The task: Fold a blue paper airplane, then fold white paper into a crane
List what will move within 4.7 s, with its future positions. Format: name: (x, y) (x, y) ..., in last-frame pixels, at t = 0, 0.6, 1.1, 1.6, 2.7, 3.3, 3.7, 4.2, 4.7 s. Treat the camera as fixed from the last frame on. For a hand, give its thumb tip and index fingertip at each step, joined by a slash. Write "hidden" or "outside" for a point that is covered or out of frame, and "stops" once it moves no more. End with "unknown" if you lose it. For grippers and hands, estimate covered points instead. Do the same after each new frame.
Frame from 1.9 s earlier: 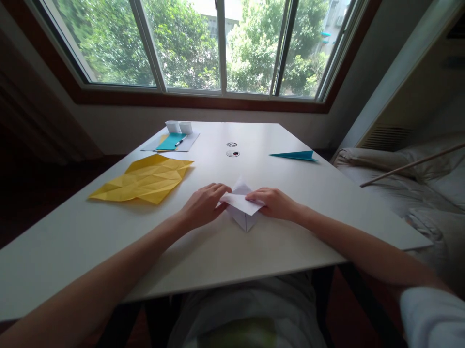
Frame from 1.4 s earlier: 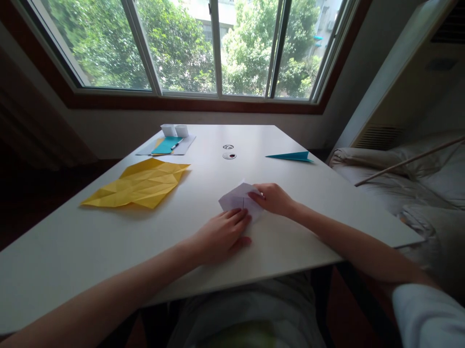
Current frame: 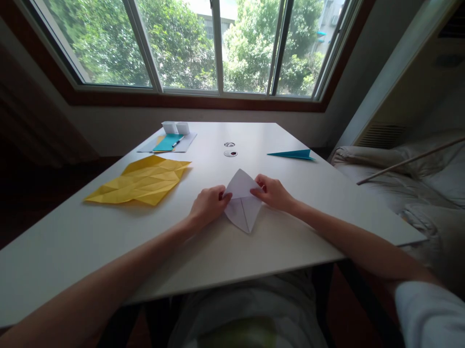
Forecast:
left hand: (230, 195)/(223, 202) (231, 198)/(223, 203) (227, 200)/(223, 204) (227, 202)/(222, 205) (234, 200)/(236, 199) (238, 209)/(242, 201) (240, 215)/(242, 213) (240, 230)/(250, 220) (241, 235)/(250, 222)
right hand: (253, 191)/(258, 191) (246, 198)/(257, 195) (257, 192)/(256, 192) (258, 189)/(263, 193) (253, 196)/(246, 196) (250, 209)/(245, 199) (249, 214)/(245, 201) (251, 209)/(239, 199) (249, 198)/(240, 190)

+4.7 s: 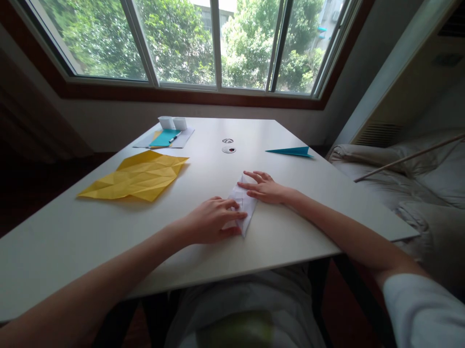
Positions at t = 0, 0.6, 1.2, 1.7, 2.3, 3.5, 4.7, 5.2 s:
left hand: (239, 230)/(248, 218) (240, 235)/(249, 220) (241, 213)/(247, 194) (242, 234)/(249, 207) (219, 266)/(241, 243) (237, 209)/(245, 201) (235, 208)/(236, 204) (231, 206)/(239, 197)
right hand: (247, 194)/(239, 186) (250, 187)/(244, 178) (249, 193)/(242, 180) (250, 194)/(242, 181) (249, 194)/(243, 181) (244, 204)/(241, 180) (252, 244)/(230, 197) (249, 232)/(245, 232)

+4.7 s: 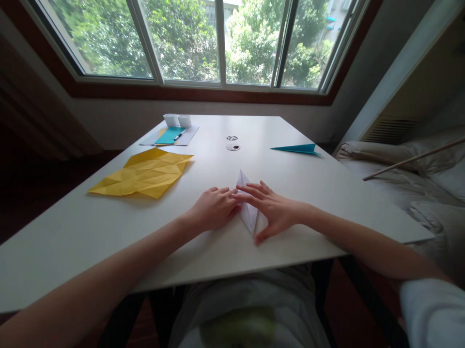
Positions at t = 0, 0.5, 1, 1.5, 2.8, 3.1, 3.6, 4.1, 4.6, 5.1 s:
white folded origami paper: (248, 203) (243, 198) (242, 198) (230, 194) (236, 195) stops
left hand: (240, 206)/(241, 202) (236, 204)/(244, 195) (235, 205)/(243, 196) (230, 200)/(224, 187) (231, 198)/(229, 194) (231, 198)/(230, 194) (231, 198)/(232, 190) (231, 199)/(234, 190) stops
right hand: (257, 243)/(234, 195) (254, 230)/(250, 230) (253, 234)/(249, 234) (254, 206)/(255, 203) (265, 187)/(264, 187) (264, 187)/(264, 186) (265, 182)/(266, 183) (266, 180)/(267, 183) (264, 184)/(265, 185) (263, 180)/(262, 181)

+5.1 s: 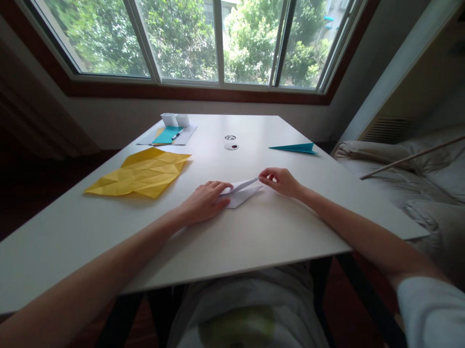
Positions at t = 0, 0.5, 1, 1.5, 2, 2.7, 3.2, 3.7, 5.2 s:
white folded origami paper: (235, 193) (235, 193) (235, 194) (236, 194) (236, 193) (235, 195) (234, 194) (227, 179) (225, 183)
left hand: (229, 199)/(234, 188) (229, 199)/(234, 188) (229, 199)/(234, 189) (229, 200)/(237, 192) (229, 200)/(237, 193) (230, 201)/(235, 189) (228, 200)/(228, 177) (213, 183)/(225, 173) (221, 190)/(221, 193)

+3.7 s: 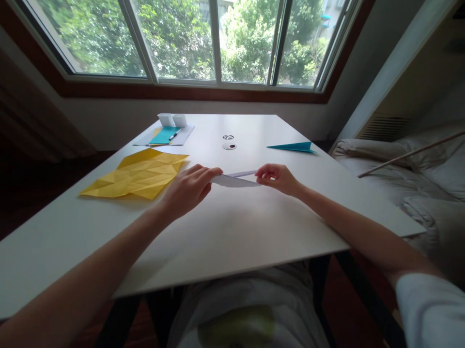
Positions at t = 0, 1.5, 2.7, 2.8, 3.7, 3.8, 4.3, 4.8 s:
white folded origami paper: (224, 180) (222, 183) (223, 184) (221, 176) (228, 208) stops
left hand: (210, 183)/(222, 174) (219, 191)/(218, 194) (221, 189)/(220, 192) (219, 182)/(217, 184) (239, 195)/(238, 197) (240, 194)/(238, 196) (236, 196)/(233, 197) (237, 197)/(233, 199)
right hand: (257, 181)/(257, 177) (258, 185)/(256, 184) (257, 184)/(260, 188) (258, 183)/(260, 186) (250, 184)/(253, 186) (251, 183)/(253, 184) (257, 177)/(256, 172) (259, 175)/(260, 179)

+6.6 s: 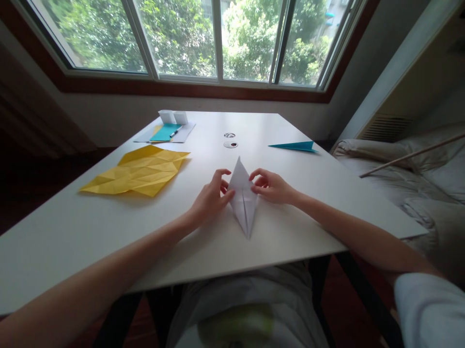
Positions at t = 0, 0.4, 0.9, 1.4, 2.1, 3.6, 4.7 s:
left hand: (235, 192)/(234, 176) (234, 200)/(242, 191) (243, 217)/(240, 188) (238, 235)/(242, 191) (233, 200)/(238, 201) (233, 216)/(241, 213) (237, 211)/(239, 210)
right hand: (252, 190)/(250, 183) (252, 195)/(243, 189) (248, 216)/(242, 186) (256, 226)/(243, 187) (255, 204)/(244, 196) (252, 214)/(246, 206) (251, 213)/(245, 206)

